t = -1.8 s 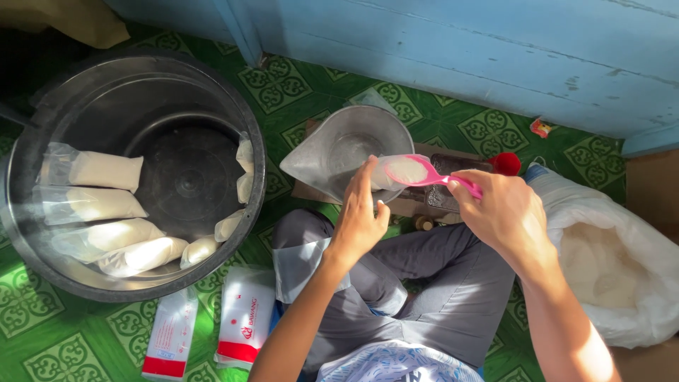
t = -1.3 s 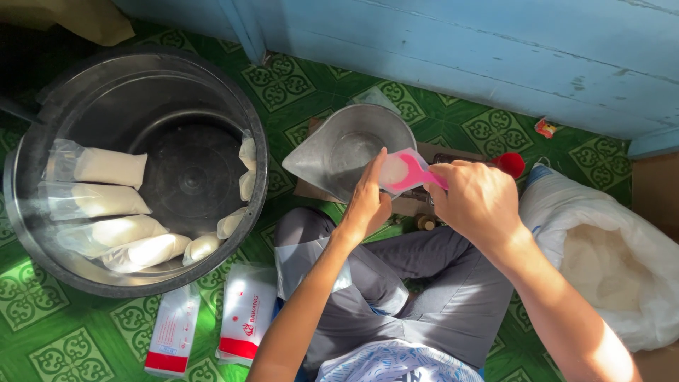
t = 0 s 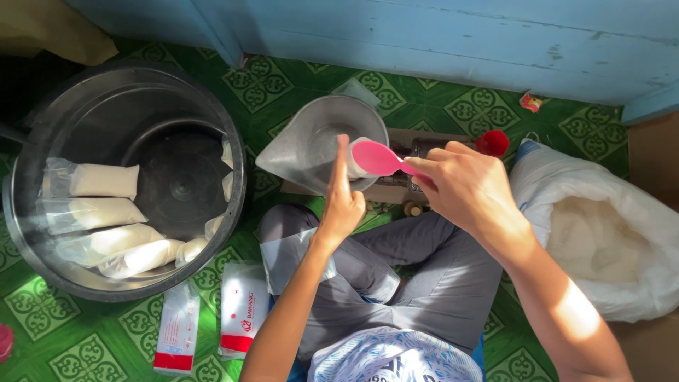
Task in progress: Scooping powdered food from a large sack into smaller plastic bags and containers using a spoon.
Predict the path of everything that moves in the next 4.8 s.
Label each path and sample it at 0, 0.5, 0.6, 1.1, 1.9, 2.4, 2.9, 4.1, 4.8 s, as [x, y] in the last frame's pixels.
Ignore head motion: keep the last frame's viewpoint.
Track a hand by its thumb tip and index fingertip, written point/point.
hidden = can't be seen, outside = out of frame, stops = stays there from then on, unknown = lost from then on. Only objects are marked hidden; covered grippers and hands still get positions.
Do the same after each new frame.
pink plastic spoon: [394, 163] [576, 200] [611, 222] [616, 273] [590, 251] [591, 263] [592, 264] [524, 200] [430, 197]
left hand: [350, 196]/[343, 137] [386, 237]/[364, 193] [408, 264]/[405, 221] [441, 347]/[444, 301] [440, 334]/[446, 298] [441, 336]/[446, 302] [441, 336]/[447, 300] [406, 247]/[416, 233] [354, 206]/[368, 180]
right hand: [421, 181]/[415, 169] [590, 245]/[611, 220] [619, 265]/[643, 243] [609, 304]/[618, 289] [583, 275]/[590, 258] [597, 294]/[586, 286] [591, 291]/[597, 286] [555, 231]/[560, 215] [459, 216]/[465, 199]

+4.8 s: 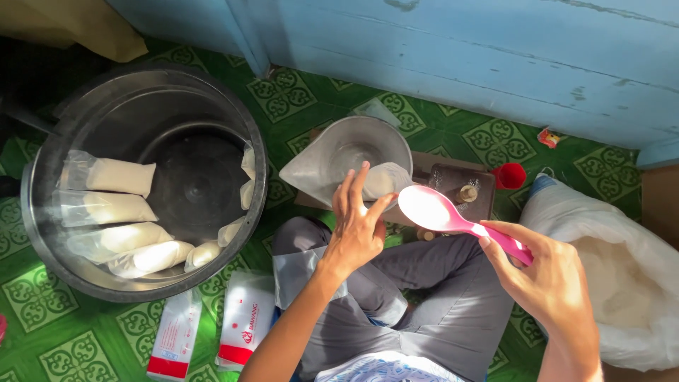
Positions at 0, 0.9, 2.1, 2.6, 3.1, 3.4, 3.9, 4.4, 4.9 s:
pink plastic spoon: [456, 222] [438, 202] [406, 184] [418, 189] [573, 224] [626, 264] [603, 299] [583, 274] [601, 295]
left hand: [374, 221]/[392, 197] [372, 221]/[382, 192] [371, 211]/[379, 157] [367, 209]/[373, 157] [385, 248]/[369, 206] [443, 334]/[460, 307] [444, 374]/[451, 329] stops
right hand: [485, 244]/[491, 227] [462, 218]/[465, 209] [423, 198]/[421, 193] [445, 209]/[438, 194] [587, 264]/[605, 239] [634, 305]/[648, 289] [599, 331]/[608, 315] [572, 301]/[579, 288] [599, 323]/[602, 314]

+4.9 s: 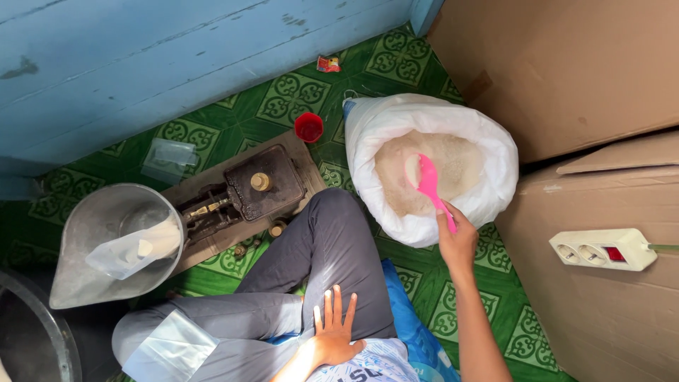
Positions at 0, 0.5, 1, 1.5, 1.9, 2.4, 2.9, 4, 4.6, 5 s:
pink plastic spoon: [431, 188] [434, 188] [436, 191] [336, 208] [206, 250] [153, 281] [145, 271] [140, 254] [140, 253] [126, 266]
small clear plastic bag of powder: [136, 248] [136, 248] [136, 248] [136, 248] [136, 248] [136, 248] [129, 264] [134, 257] [143, 255] [134, 256]
left hand: [364, 341]/[351, 296] [363, 343]/[352, 297] [361, 347]/[353, 300] [270, 309]/[271, 285] [144, 320]/[134, 304] [174, 292]/[152, 273] [170, 296]/[143, 276] [156, 272]/[130, 264] [166, 267]/[118, 246] [163, 274]/[114, 252]
right hand: [440, 215]/[443, 202] [445, 215]/[449, 205] [453, 217]/[461, 205] [366, 233]/[367, 207] [233, 263]/[232, 238] [174, 291]/[179, 268] [157, 278]/[172, 255] [150, 258]/[156, 239] [161, 260]/[162, 253] [153, 269]/[153, 262]

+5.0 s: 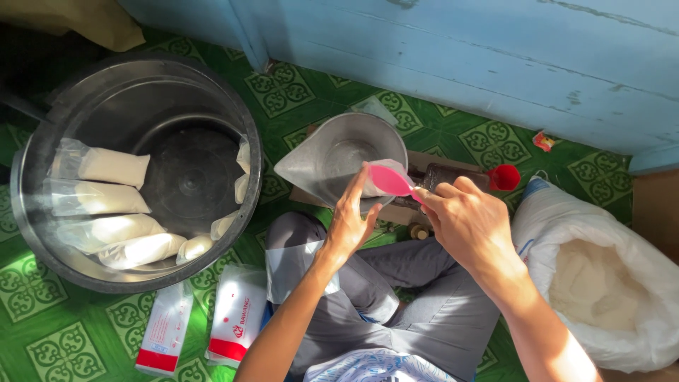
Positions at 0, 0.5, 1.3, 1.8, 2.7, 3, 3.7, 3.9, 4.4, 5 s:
pink plastic spoon: [405, 188] [467, 203] [632, 325] [590, 295] [594, 305] [597, 309] [646, 311] [643, 296] [537, 244] [443, 219]
left hand: [380, 206]/[369, 165] [391, 219]/[357, 178] [436, 377]/[442, 322] [434, 375]/[436, 320] [435, 375]/[436, 320] [435, 374]/[437, 319] [446, 367]/[449, 324] [462, 343]/[459, 312] [415, 260]/[421, 251] [390, 228]/[387, 204]
right hand: [430, 206]/[429, 200] [489, 227]/[485, 214] [633, 355]/[641, 346] [579, 322]/[584, 312] [600, 338]/[589, 326] [598, 338]/[596, 329] [656, 348]/[669, 338] [662, 337]/outside [565, 278]/[573, 253] [476, 240]/[476, 228]

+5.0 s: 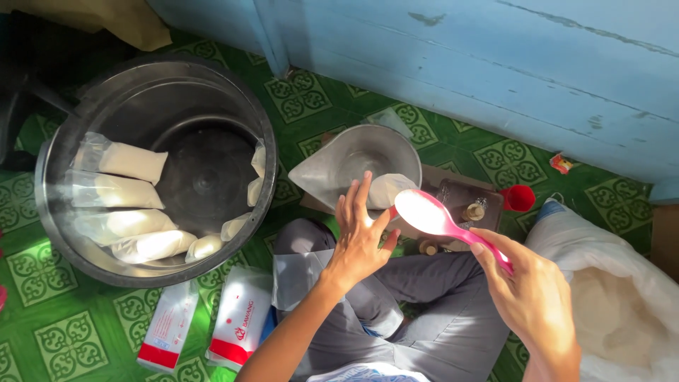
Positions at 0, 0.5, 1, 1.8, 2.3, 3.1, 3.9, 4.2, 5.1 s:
pink plastic spoon: [447, 227] [436, 216] [432, 206] [418, 200] [408, 196] [459, 213] [650, 332] [610, 346] [627, 332]
left hand: [395, 234]/[393, 210] [392, 236]/[390, 210] [388, 232]/[382, 201] [378, 224]/[386, 175] [377, 223]/[387, 176] [372, 229]/[375, 177] [442, 365]/[460, 345] [441, 325]/[452, 303] [441, 295]/[452, 275]
right hand: [478, 250]/[479, 238] [462, 233]/[462, 226] [460, 222]/[461, 215] [440, 205]/[440, 202] [424, 216]/[424, 205] [481, 241]/[473, 223] [646, 369]/[657, 354] [610, 366]/[615, 356] [553, 322]/[548, 320]

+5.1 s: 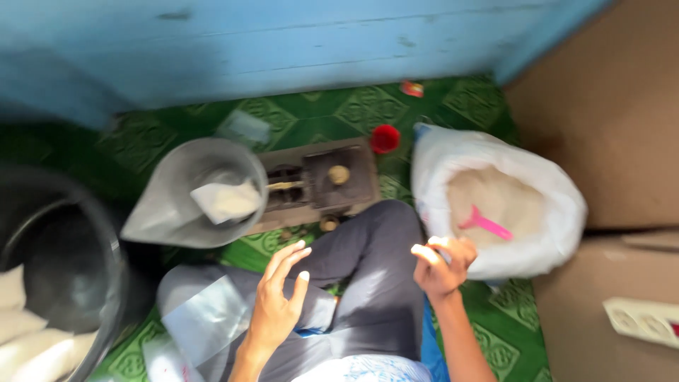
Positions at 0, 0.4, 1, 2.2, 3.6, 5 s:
small clear plastic bag of powder: [228, 201] [228, 201] [216, 206] [207, 205] outside [171, 231]
left hand: [306, 278]/[309, 254] [223, 273]/[221, 247] [213, 233]/[204, 209] [193, 236]/[189, 237] outside/[218, 381] [183, 253]/[133, 227]
right hand: [425, 245]/[417, 247] [298, 211]/[287, 205] [227, 202]/[236, 189] [204, 182]/[202, 181] outside [137, 207]/[139, 199]

